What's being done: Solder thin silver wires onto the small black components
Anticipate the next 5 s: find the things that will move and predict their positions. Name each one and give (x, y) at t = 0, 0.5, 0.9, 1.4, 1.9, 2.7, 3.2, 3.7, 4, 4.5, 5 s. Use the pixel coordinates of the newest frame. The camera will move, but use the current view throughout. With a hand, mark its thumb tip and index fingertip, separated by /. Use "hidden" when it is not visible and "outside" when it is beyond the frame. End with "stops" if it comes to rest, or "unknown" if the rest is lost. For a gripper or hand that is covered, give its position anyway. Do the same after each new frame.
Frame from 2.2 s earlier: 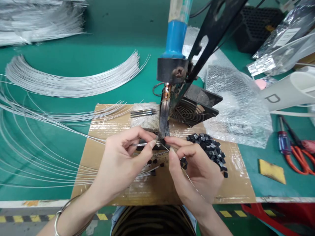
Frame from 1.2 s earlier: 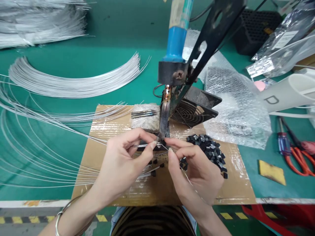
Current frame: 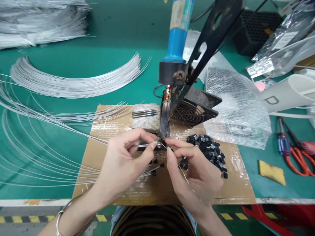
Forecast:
short solder wire: (184, 175) (183, 176) (182, 176) (181, 176) (181, 176) (185, 175) (178, 185) (189, 186) (177, 195) hidden hidden
silver wire pair with black component: (80, 133) (80, 133) (80, 133) (80, 133) (79, 134) (79, 139) (68, 166) hidden hidden hidden hidden
bunch of silver wires with black ends: (65, 172) (65, 172) (65, 172) (65, 172) (65, 172) (65, 172) (65, 172) (50, 170) (51, 175) (56, 176) (44, 178)
left hand: (157, 144)/(157, 147) (156, 144)/(158, 147) (157, 145)/(157, 148) (156, 144)/(157, 148) (155, 145)/(158, 149) (150, 155)/(156, 159) (113, 161)/(115, 157) (108, 166)/(109, 160) (125, 174)/(133, 167) (133, 176)/(142, 169) (110, 123)/(113, 123)
right hand: (169, 156)/(170, 159) (169, 155)/(170, 160) (169, 154)/(168, 159) (169, 153)/(168, 158) (169, 152)/(168, 158) (164, 157)/(162, 154) (164, 171)/(158, 174) (172, 164)/(168, 154) (164, 168)/(156, 159) (181, 171)/(168, 157) (207, 164)/(189, 162)

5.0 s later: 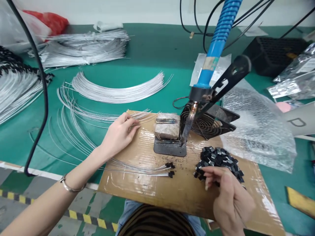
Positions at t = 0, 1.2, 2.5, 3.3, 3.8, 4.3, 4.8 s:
short solder wire: hidden (226, 195) (228, 196) (214, 194) (198, 191) (204, 191) (205, 186)
pair of thin silver wires: hidden (89, 116) (83, 128) (103, 142) (101, 145) stops
left hand: (136, 124)/(138, 125) (130, 115)/(132, 116) (136, 129)/(135, 131) (160, 173)/(155, 183) (159, 178)/(159, 185) (142, 157)/(124, 169) unknown
right hand: (224, 174)/(204, 170) (212, 170)/(200, 172) (212, 170)/(201, 172) (191, 179)/(185, 183) (170, 182)/(172, 186) (177, 180)/(179, 189) (184, 177)/(185, 186)

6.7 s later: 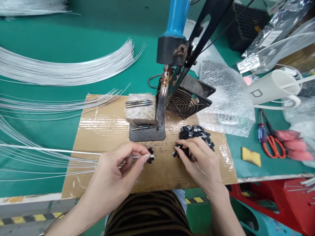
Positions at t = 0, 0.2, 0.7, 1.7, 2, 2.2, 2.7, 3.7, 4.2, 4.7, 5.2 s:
short solder wire: (202, 170) (201, 168) (204, 161) (190, 166) (185, 166) (185, 167) (185, 167) (178, 161) (179, 166) (182, 160) (182, 157)
pair of thin silver wires: (62, 151) (61, 151) (60, 151) (60, 154) (62, 155) (63, 156) (62, 155) (62, 154) (64, 147) (69, 140) (69, 137)
small black component: hidden (177, 145) (177, 147) (161, 154) (155, 154) (155, 155) (155, 156) (156, 152) (154, 143) (157, 134) (157, 131)
left hand: (146, 157)/(147, 158) (147, 158)/(148, 160) (146, 156)/(148, 159) (145, 157)/(147, 159) (149, 157)/(151, 163) (150, 157)/(153, 163) (151, 158)/(152, 166) (153, 152)/(155, 159) (152, 143)/(151, 149) (154, 137)/(153, 140) (153, 133)/(153, 136)
right hand: (180, 147)/(177, 143) (181, 145)/(179, 145) (181, 146)/(180, 145) (162, 152)/(162, 155) (157, 152)/(158, 156) (158, 153)/(159, 156) (158, 154)/(160, 157) (172, 150)/(161, 146) (168, 151)/(168, 157) (168, 147)/(171, 153) (167, 144)/(172, 150)

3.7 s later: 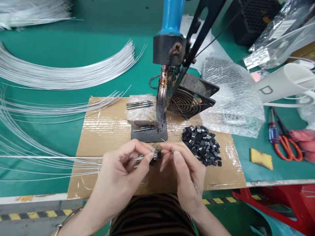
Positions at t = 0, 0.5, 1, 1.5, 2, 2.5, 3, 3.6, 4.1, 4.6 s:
short solder wire: (180, 164) (181, 169) (184, 163) (184, 159) (187, 158) (186, 159) (187, 159) (187, 161) stops
pair of thin silver wires: (64, 157) (66, 150) (71, 144) (70, 141) (69, 140) (70, 139) (68, 140) (66, 140) stops
small black component: (157, 154) (155, 145) (158, 136) (158, 133) stops
left hand: (154, 154)/(156, 162) (153, 145)/(152, 151) (155, 138)/(154, 142) (154, 135)/(154, 138) stops
right hand: (174, 153)/(162, 148) (169, 153)/(170, 160) (169, 150)/(172, 156) (169, 146)/(174, 153) (170, 144)/(174, 151) (171, 145)/(174, 152) (171, 145)/(173, 151) (170, 145)/(173, 152) stops

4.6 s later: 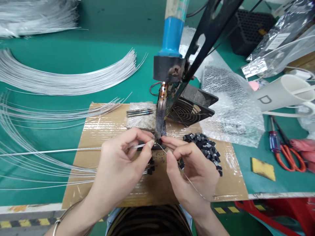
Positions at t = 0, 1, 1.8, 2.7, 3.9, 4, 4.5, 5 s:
right hand: (167, 156)/(171, 164) (167, 155)/(169, 163) (166, 156)/(169, 163) (165, 156)/(167, 162) (166, 155)/(166, 160) stops

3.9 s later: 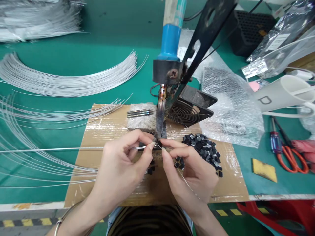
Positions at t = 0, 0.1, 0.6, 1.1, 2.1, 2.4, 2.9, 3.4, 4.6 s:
short solder wire: (182, 176) (181, 176) (182, 176) (182, 177) (223, 160) (225, 164) (220, 162) hidden (167, 189)
pair of thin silver wires: (65, 149) (65, 149) (65, 148) (64, 149) (57, 166) hidden hidden hidden hidden
pair of thin silver wires: hidden hidden hidden hidden hidden hidden hidden outside (43, 153)
left hand: (154, 145)/(155, 149) (154, 145)/(155, 149) (153, 146)/(155, 150) (153, 145)/(155, 149) (135, 163)/(141, 163) (111, 130)/(112, 128) (98, 117)/(104, 120) (77, 106)/(79, 109) (126, 174)/(121, 185)
right hand: (166, 155)/(165, 160) (165, 155)/(165, 159) (164, 156)/(165, 159) (164, 156)/(165, 160) (230, 154)/(211, 149) (239, 161)/(214, 151) (228, 155)/(207, 151) unknown

